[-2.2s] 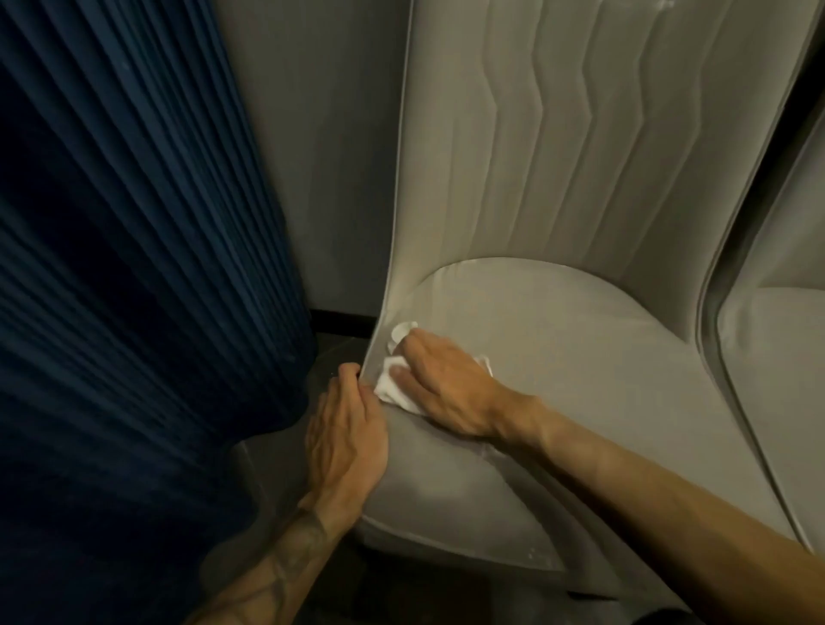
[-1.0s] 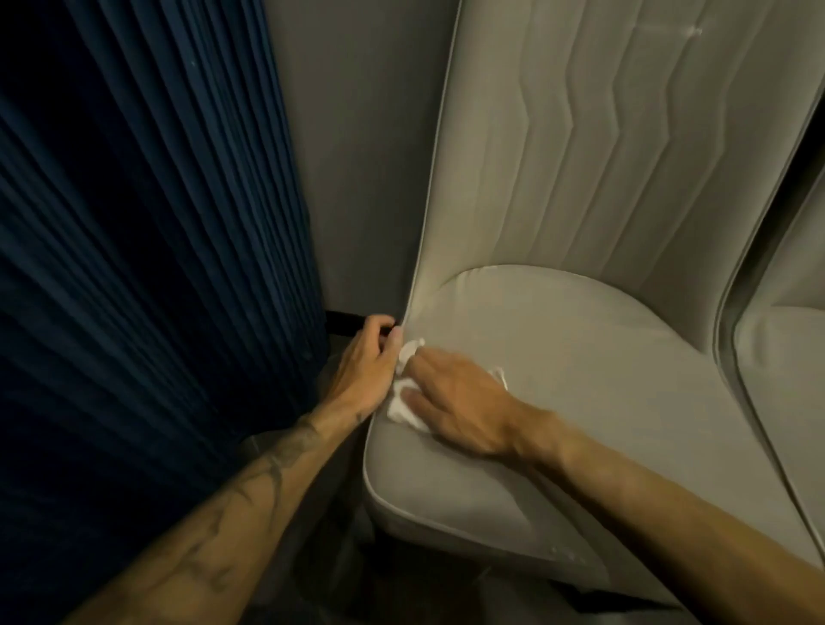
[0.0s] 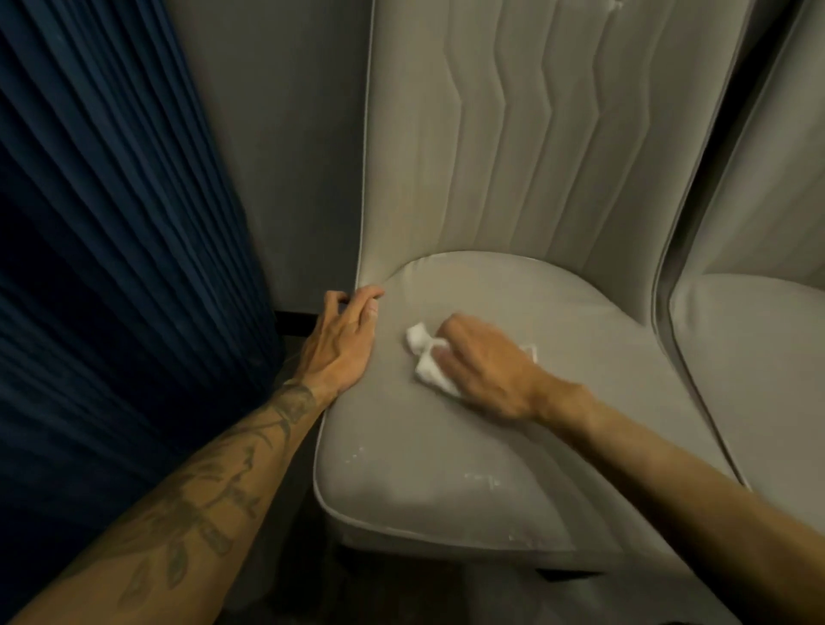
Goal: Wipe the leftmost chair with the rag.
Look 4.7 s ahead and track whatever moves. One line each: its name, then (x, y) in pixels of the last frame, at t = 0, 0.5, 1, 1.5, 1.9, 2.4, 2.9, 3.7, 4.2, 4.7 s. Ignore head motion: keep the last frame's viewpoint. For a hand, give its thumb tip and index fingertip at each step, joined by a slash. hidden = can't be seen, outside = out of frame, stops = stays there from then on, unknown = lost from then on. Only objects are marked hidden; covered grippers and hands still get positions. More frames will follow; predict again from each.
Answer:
white rag: (436, 361) (469, 395) (343, 454) (348, 469) (493, 470) (558, 487) (474, 515) (397, 499) (321, 486) (348, 492)
left hand: (370, 301)/(379, 293) (367, 302)/(377, 297) (369, 302)/(378, 293) (370, 303)/(380, 296) (373, 304)/(382, 297) (364, 329)/(362, 310) (366, 337)/(364, 317) (361, 336)/(359, 316) stops
right hand: (438, 340)/(450, 347) (477, 378)/(490, 388) (339, 445)/(355, 446) (332, 474)/(352, 473) (489, 467)/(501, 482) (559, 481)/(567, 500) (468, 518)/(482, 523) (396, 507)/(411, 515) (317, 485)/(338, 491) (347, 490)/(361, 505)

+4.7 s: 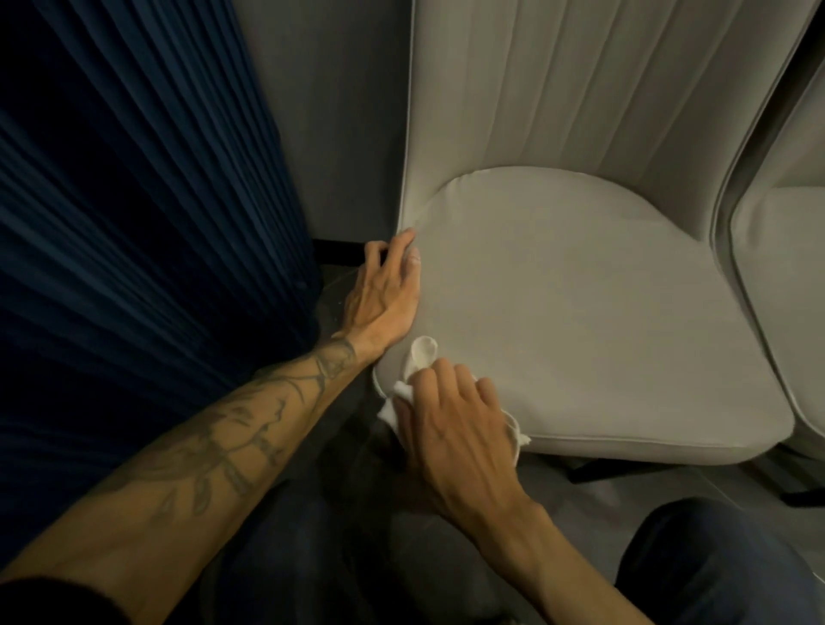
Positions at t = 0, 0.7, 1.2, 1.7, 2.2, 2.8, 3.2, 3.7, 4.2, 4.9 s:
white rag: (412, 384) (390, 367) (472, 374) (523, 250) (588, 183) (595, 178) (571, 173) (507, 180) (470, 195) (439, 222)
left hand: (412, 250)/(411, 231) (414, 251)/(415, 232) (415, 250)/(414, 229) (446, 242)/(426, 235) (460, 261)/(442, 261) (454, 266)/(440, 258) (453, 267)/(442, 263) (452, 270)/(446, 262) (447, 270)/(445, 259) (431, 270)/(427, 271)
right hand: (412, 382)/(424, 396) (374, 383)/(391, 378) (461, 382)/(473, 383) (512, 252)/(528, 237) (590, 169)/(590, 176) (582, 172)/(598, 175) (559, 167)/(571, 167) (481, 171)/(491, 171) (438, 199)/(444, 200) (425, 237)/(431, 241)

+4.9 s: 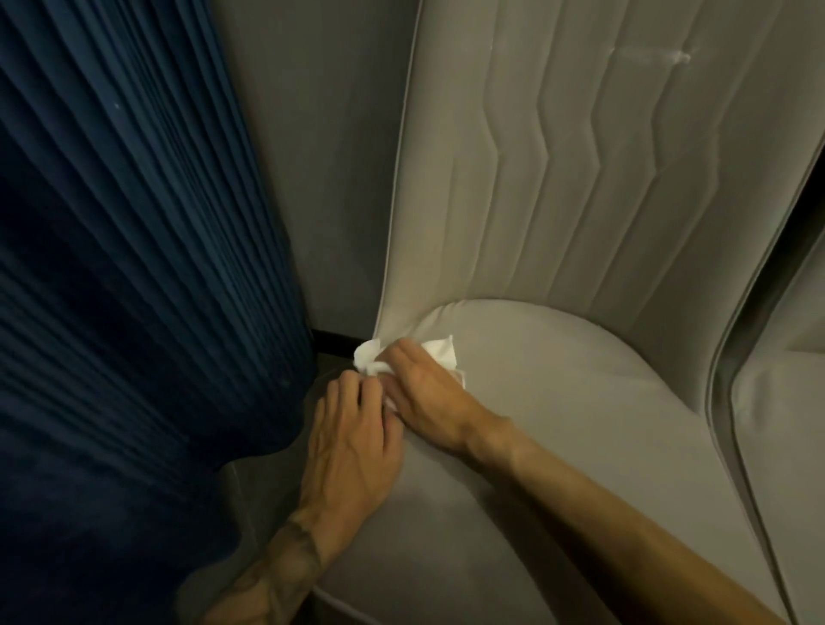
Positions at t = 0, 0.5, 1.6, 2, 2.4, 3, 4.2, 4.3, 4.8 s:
white rag: (402, 358) (410, 338) (673, 31) outside outside outside (669, 41) (618, 127) (588, 182)
left hand: (383, 412)/(379, 413) (385, 412)/(381, 411) (453, 113)/(461, 41) (452, 114)/(460, 42) (449, 116)/(454, 48) (450, 118)/(458, 45) (448, 118)/(456, 48) (450, 118)/(458, 48) (442, 150)/(446, 85)
right hand: (384, 374)/(393, 376) (405, 332)/(407, 333) (662, 35)/(691, 10) outside outside outside (659, 41)/(686, 36) (609, 128)/(631, 122) (585, 180)/(603, 172)

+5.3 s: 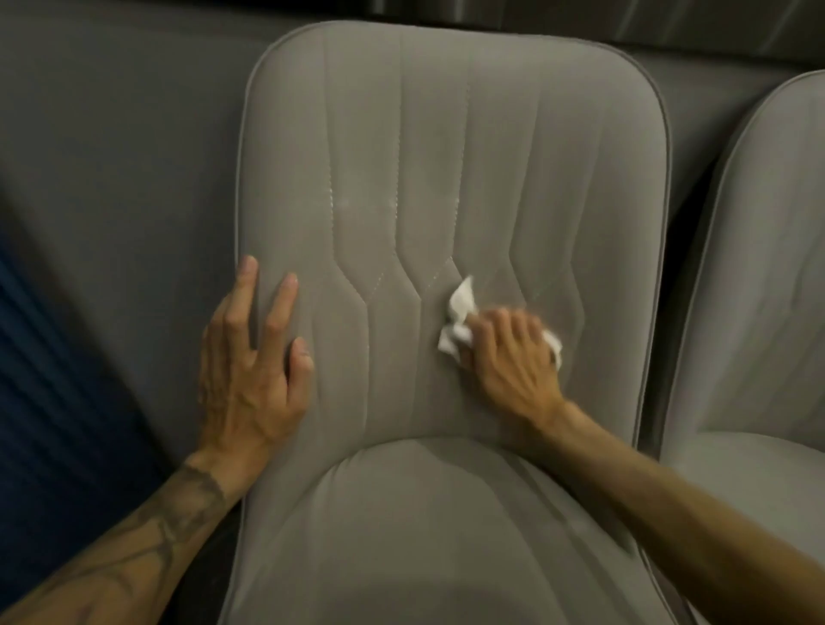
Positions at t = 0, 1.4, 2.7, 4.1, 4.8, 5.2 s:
white rag: (464, 330) (432, 259) (403, 118) (315, 231) (382, 231) (387, 276)
left hand: (294, 338)/(284, 277) (295, 338)/(287, 274) (294, 335)/(289, 275) (295, 337)/(289, 280) (289, 337)/(288, 292) (287, 336)/(289, 293)
right hand: (465, 330)/(476, 317) (426, 267)/(442, 258) (393, 121)/(413, 117) (307, 238)/(325, 230) (375, 235)/(392, 226) (382, 280)/(400, 267)

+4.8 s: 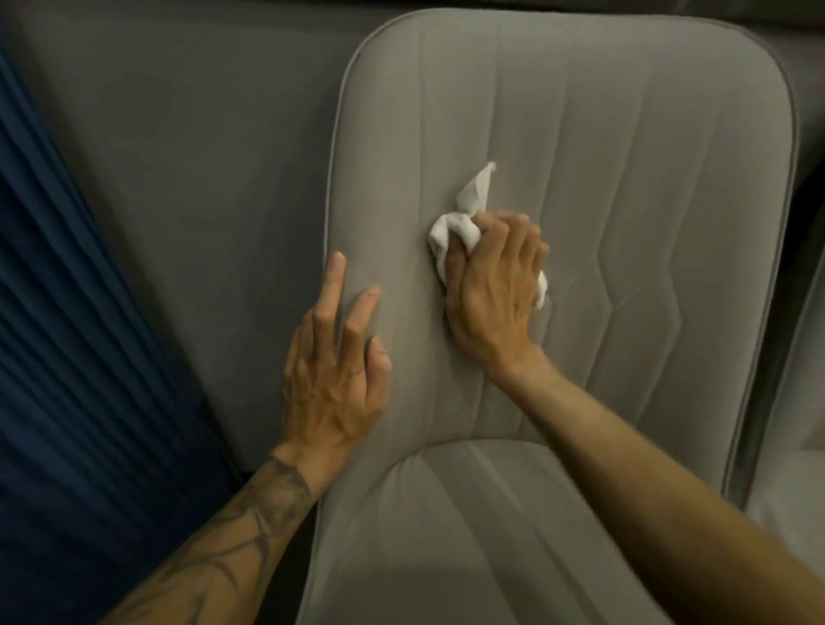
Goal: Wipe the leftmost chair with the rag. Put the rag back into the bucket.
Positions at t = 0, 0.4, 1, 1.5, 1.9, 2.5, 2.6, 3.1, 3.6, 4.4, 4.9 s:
white rag: (464, 229) (465, 275) (424, 342) (414, 265) (386, 209) (343, 437) (362, 489) (393, 499) outside hidden hidden
left hand: (373, 336)/(372, 291) (370, 335)/(373, 292) (368, 337)/(371, 290) (366, 336)/(368, 291) (339, 435)/(318, 368) (326, 553)/(319, 482) (328, 553)/(319, 482) (323, 584)/(317, 510) outside/(305, 611) unknown
right hand: (458, 233)/(474, 224) (460, 279)/(478, 266) (421, 348)/(430, 340) (409, 273)/(421, 268) (381, 222)/(397, 219) (335, 445)/(351, 431) (354, 503)/(371, 479) (386, 495)/(396, 476) outside unknown

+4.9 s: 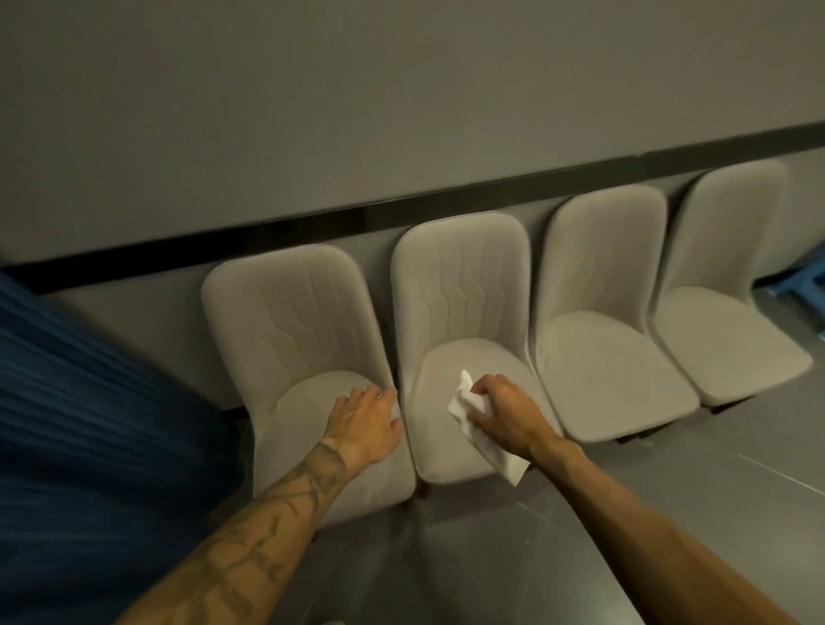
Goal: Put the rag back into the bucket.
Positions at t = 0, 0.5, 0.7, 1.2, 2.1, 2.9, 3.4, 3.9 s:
white rag: (482, 430) (710, 370) (774, 332) outside outside outside outside outside
left hand: (399, 417)/(390, 391) (626, 356)/(597, 333) (696, 319)/(666, 301) outside/(819, 248) outside outside outside outside
right hand: (468, 412)/(474, 395) (696, 349)/(694, 334) (757, 312)/(754, 301) outside outside outside outside outside

